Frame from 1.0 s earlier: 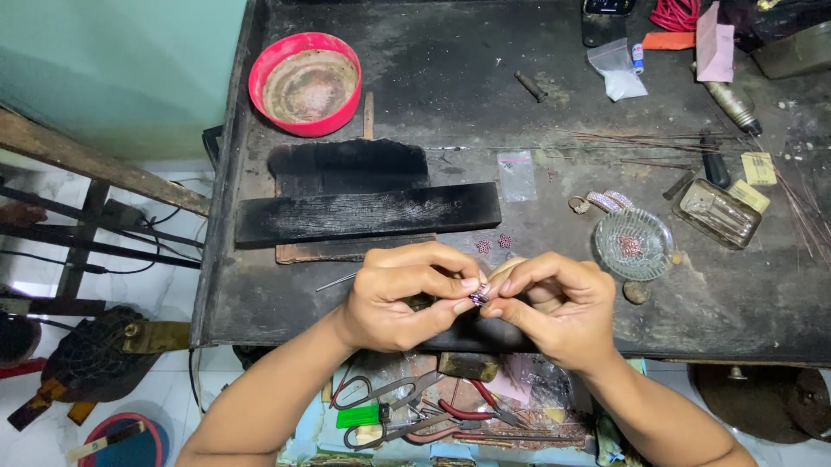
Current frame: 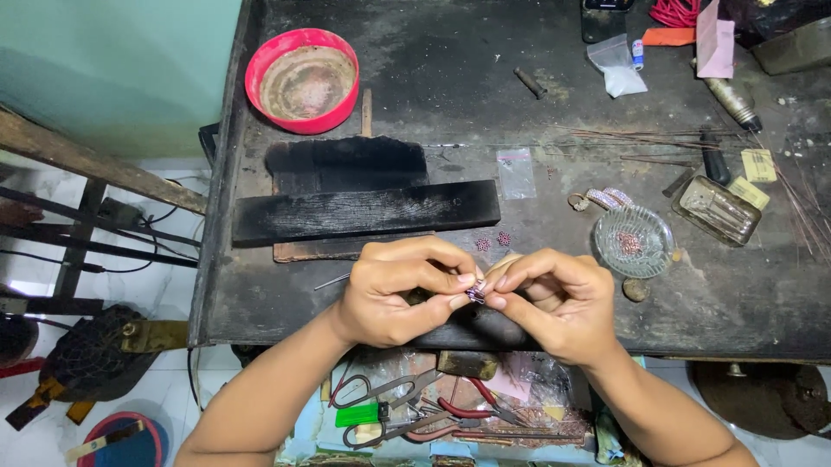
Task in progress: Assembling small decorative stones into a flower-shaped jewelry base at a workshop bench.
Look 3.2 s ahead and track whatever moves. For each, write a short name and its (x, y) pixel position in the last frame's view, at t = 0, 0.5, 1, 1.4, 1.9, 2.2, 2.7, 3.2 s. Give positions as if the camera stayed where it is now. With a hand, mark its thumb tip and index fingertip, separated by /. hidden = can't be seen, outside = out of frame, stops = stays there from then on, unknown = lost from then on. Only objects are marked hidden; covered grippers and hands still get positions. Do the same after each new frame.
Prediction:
small flower-shaped jewelry piece with purple stones: (476, 291) (476, 289) (476, 288) (474, 285) (473, 279) (456, 257) (450, 243) (459, 240)
left hand: (468, 295)/(470, 294) (467, 291)/(470, 293) (468, 291)/(471, 290) (466, 288)/(467, 291) (465, 281)/(464, 287) (446, 258)/(446, 262) (443, 250)/(444, 252) (449, 250)/(448, 249)
right hand: (489, 299)/(503, 294) (487, 297)/(501, 292) (488, 293)/(501, 288) (486, 291)/(500, 286) (485, 284)/(498, 277) (522, 276)/(523, 268) (498, 351)/(503, 318) (505, 322)/(506, 319)

